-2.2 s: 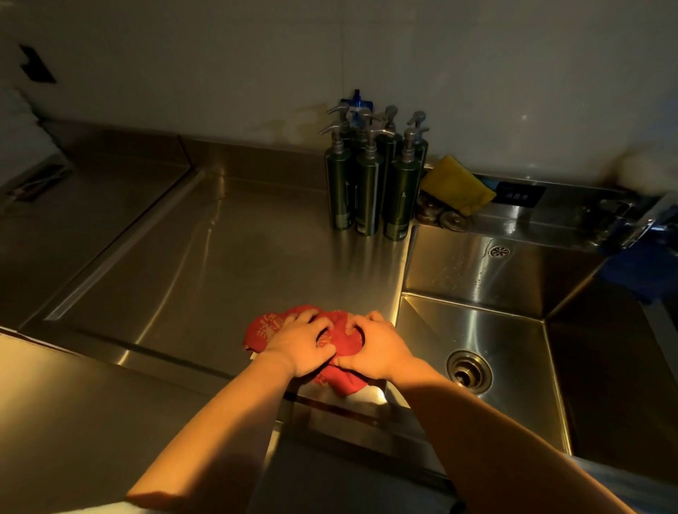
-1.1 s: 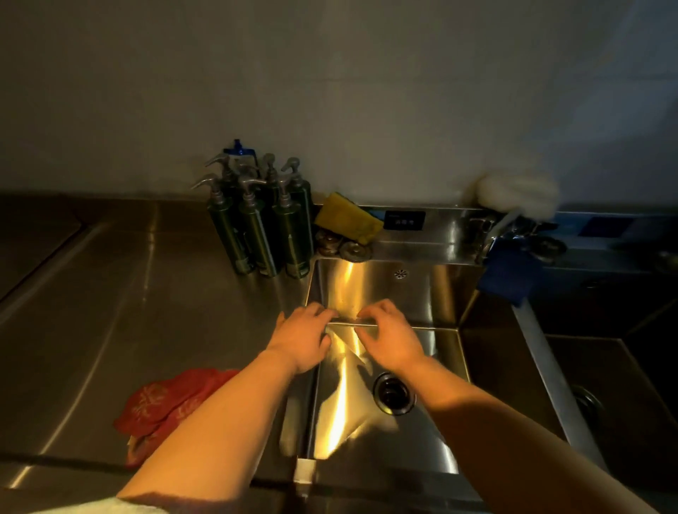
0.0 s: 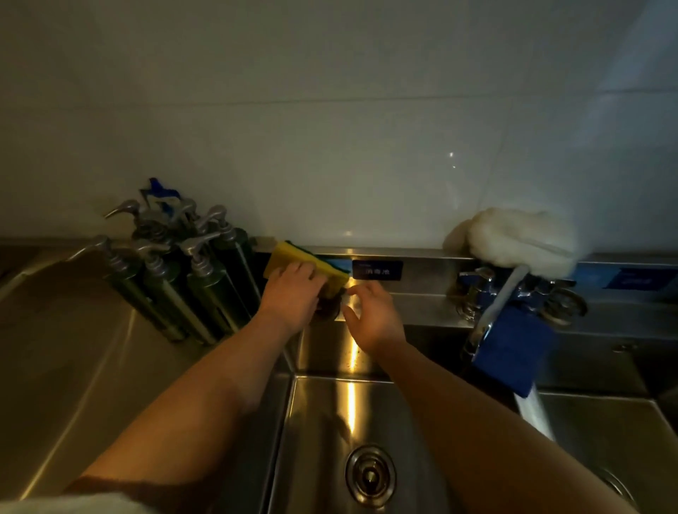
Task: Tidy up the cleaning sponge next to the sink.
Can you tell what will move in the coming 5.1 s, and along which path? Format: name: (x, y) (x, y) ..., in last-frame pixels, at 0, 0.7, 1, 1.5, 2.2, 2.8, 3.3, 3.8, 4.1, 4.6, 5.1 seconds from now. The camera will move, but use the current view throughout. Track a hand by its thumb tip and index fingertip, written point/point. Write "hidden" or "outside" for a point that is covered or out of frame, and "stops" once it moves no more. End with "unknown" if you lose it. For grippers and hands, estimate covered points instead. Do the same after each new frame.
yellow and green sponge: (307, 267) (321, 275) (326, 272) (359, 335) (454, 410) (449, 412) (426, 438) (294, 457) (217, 427) (182, 418) (142, 456)
blue scouring pad: (515, 349) (515, 349) (515, 349) (515, 349) (515, 349) (516, 356) (511, 369) (362, 391) (325, 362) (291, 364) (252, 377)
left hand: (318, 295)/(325, 272) (297, 282)/(320, 253) (302, 284)/(323, 253) (336, 347)/(358, 310) (428, 407)/(445, 377) (419, 420)/(437, 390) (394, 430)/(411, 401) (268, 432)/(290, 410) (195, 422)/(221, 389) (175, 432)/(202, 389) (217, 444)/(201, 377)
right hand: (342, 305)/(346, 291) (348, 312)/(353, 294) (354, 319)/(358, 300) (391, 386)/(393, 367) (514, 409)/(513, 394) (513, 400)/(514, 370) (514, 407)/(505, 396) (383, 414)/(380, 399) (345, 380)/(345, 366) (322, 375)/(320, 364) (291, 386)/(287, 377)

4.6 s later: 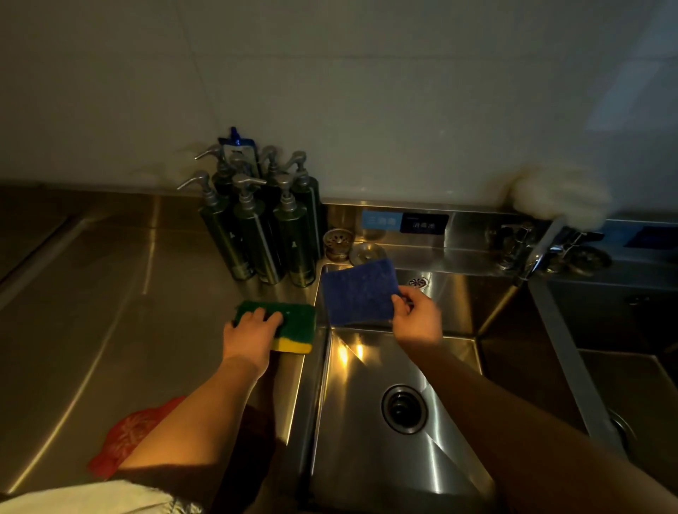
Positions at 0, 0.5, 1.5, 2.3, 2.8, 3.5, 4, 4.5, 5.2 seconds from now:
yellow and green sponge: (278, 325) (256, 346) stops
blue scouring pad: (360, 293) (323, 304) (282, 319) (264, 319) (259, 319) (260, 327) stops
white fluffy scrubber: (560, 197) (560, 197) (560, 197) (560, 197) (560, 197) (560, 197) (560, 197) (554, 195) (537, 182)
left hand: (262, 344)/(280, 312) (304, 350)/(281, 301) (273, 335)/(250, 308) (249, 328)/(229, 307) (278, 319)/(265, 294) (457, 268)/(455, 243) (555, 225)/(546, 208) (532, 210)/(518, 206) (505, 210)/(498, 199)
right hand: (395, 296)/(390, 289) (365, 306)/(358, 301) (307, 332)/(317, 314) (285, 343)/(293, 315) (301, 333)/(318, 309) (493, 265)/(503, 256) (579, 229)/(593, 220) (587, 202)/(595, 184) (578, 185)/(578, 168)

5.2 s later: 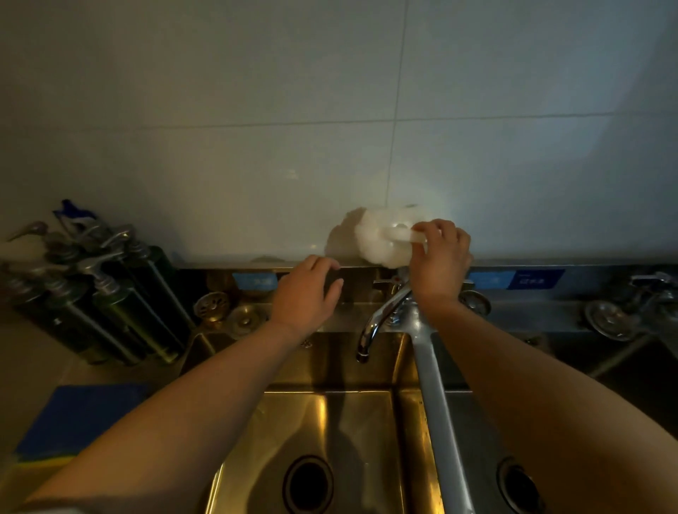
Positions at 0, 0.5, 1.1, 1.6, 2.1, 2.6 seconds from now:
white fluffy scrubber: (399, 235) (260, 303) (110, 391) (97, 403) (109, 400) (117, 393)
left hand: (341, 278)/(339, 265) (221, 319)/(212, 289) (40, 412)/(50, 381) (19, 418)/(43, 385) (29, 449)/(44, 391) (46, 431)/(60, 373)
right hand: (416, 245)/(416, 227) (266, 299)/(261, 286) (87, 388)/(88, 371) (64, 404)/(68, 382) (67, 458)/(98, 378) (78, 428)/(101, 368)

